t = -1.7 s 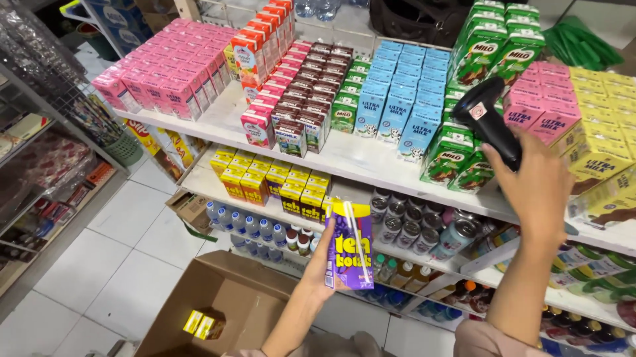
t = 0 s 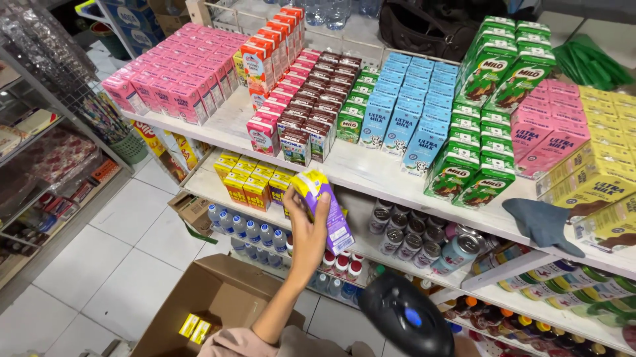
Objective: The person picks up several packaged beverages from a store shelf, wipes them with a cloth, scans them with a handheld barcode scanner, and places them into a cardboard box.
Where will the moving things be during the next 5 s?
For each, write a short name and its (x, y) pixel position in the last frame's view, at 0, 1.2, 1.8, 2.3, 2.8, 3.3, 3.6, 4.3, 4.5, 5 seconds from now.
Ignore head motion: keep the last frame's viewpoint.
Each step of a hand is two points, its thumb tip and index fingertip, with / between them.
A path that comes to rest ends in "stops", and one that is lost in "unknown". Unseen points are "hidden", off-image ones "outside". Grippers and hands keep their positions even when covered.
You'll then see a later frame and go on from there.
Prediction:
purple Teh Kotak carton: (324, 210) (309, 254) (260, 223) (257, 219) (263, 208) (269, 207) (258, 205) stops
red Teh Kotak carton: (203, 332) (203, 332) (203, 332) (203, 332) (203, 332) (203, 332) (203, 332) (209, 338) (208, 341) (206, 346)
left hand: (327, 198)/(302, 180) (322, 266)/(293, 237) (274, 244)/(251, 221) (271, 234)/(255, 214) (275, 226)/(260, 209) (279, 227)/(266, 208) (244, 258)/(237, 245) outside outside outside

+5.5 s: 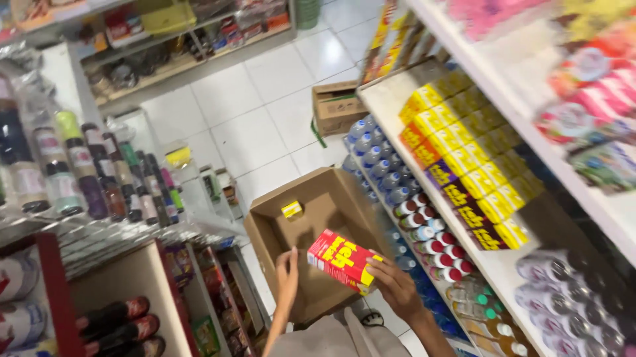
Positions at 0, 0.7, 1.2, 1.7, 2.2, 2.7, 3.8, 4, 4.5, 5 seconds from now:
red Teh Kotak carton: (344, 261) (447, 294) (523, 291) (546, 305) (589, 290) (572, 317) (605, 322) (581, 317) (557, 284) (547, 287)
blue-grey cloth: hidden outside outside outside (599, 352) outside outside outside outside outside
left hand: (295, 253)/(293, 252) (436, 270)/(472, 293) (502, 245)/(534, 269) (533, 264)/(547, 274) (554, 247)/(585, 259) (558, 275)/(575, 275) (588, 285)/(590, 267) (577, 273)/(581, 265) (558, 261)/(561, 253) (533, 238)/(550, 239)
right hand: (373, 278)/(369, 268) (602, 347)/(628, 314) outside outside (540, 334)/(603, 319) outside (551, 348)/(600, 356) outside (587, 344)/outside (518, 339)/(571, 331)

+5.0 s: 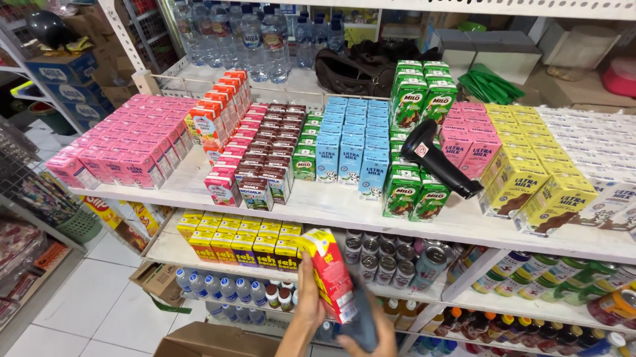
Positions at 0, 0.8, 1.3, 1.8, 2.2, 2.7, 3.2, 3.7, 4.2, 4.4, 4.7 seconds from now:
red Teh Kotak carton: (329, 275) (345, 284) (346, 278) (364, 297) (360, 305) (326, 271) (347, 288) (326, 276) (322, 274) (311, 276) (309, 268)
blue-grey cloth: (360, 315) (363, 258) (413, 304) (397, 302) (430, 289) (373, 293) (355, 315) (474, 254) (460, 213) (472, 221) (472, 221)
left hand: (300, 255)/(318, 243) (341, 267)/(358, 258) (353, 294)/(333, 247) (385, 318)/(372, 266) (338, 286)/(360, 272) (301, 253)/(323, 245) (330, 273)/(345, 279) (302, 257)/(329, 254) (293, 260)/(326, 245) (274, 268)/(316, 249) (276, 272)/(305, 250)
right hand: (350, 321)/(367, 283) (349, 275)/(373, 234) (408, 312)/(406, 282) (375, 308)/(386, 287) (438, 297)/(429, 269) (376, 287)/(374, 284) (345, 324)/(343, 304) (467, 255)/(485, 252) (471, 203)/(474, 195) (490, 206)/(500, 195) (427, 184)/(458, 154)

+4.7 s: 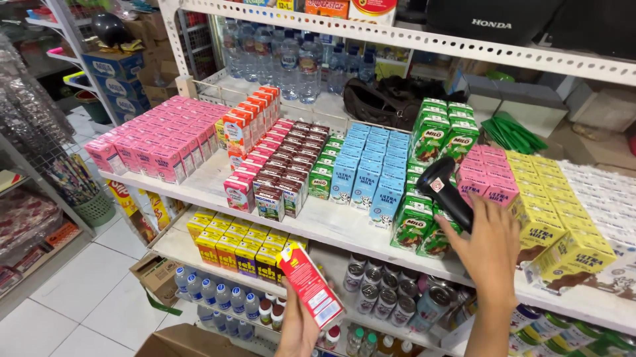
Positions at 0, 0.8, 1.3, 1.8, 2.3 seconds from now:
black handheld barcode scanner: (449, 196) (461, 282) (453, 310) (445, 337) (442, 200)
red Teh Kotak carton: (311, 286) (294, 274) (297, 272) (296, 275) (300, 283)
left hand: (278, 285)/(309, 267) (296, 281)/(272, 250) (295, 277)/(274, 249) (296, 281)/(274, 253) (293, 283)/(288, 262)
right hand: (439, 218)/(473, 193) (463, 320)/(465, 302) unknown

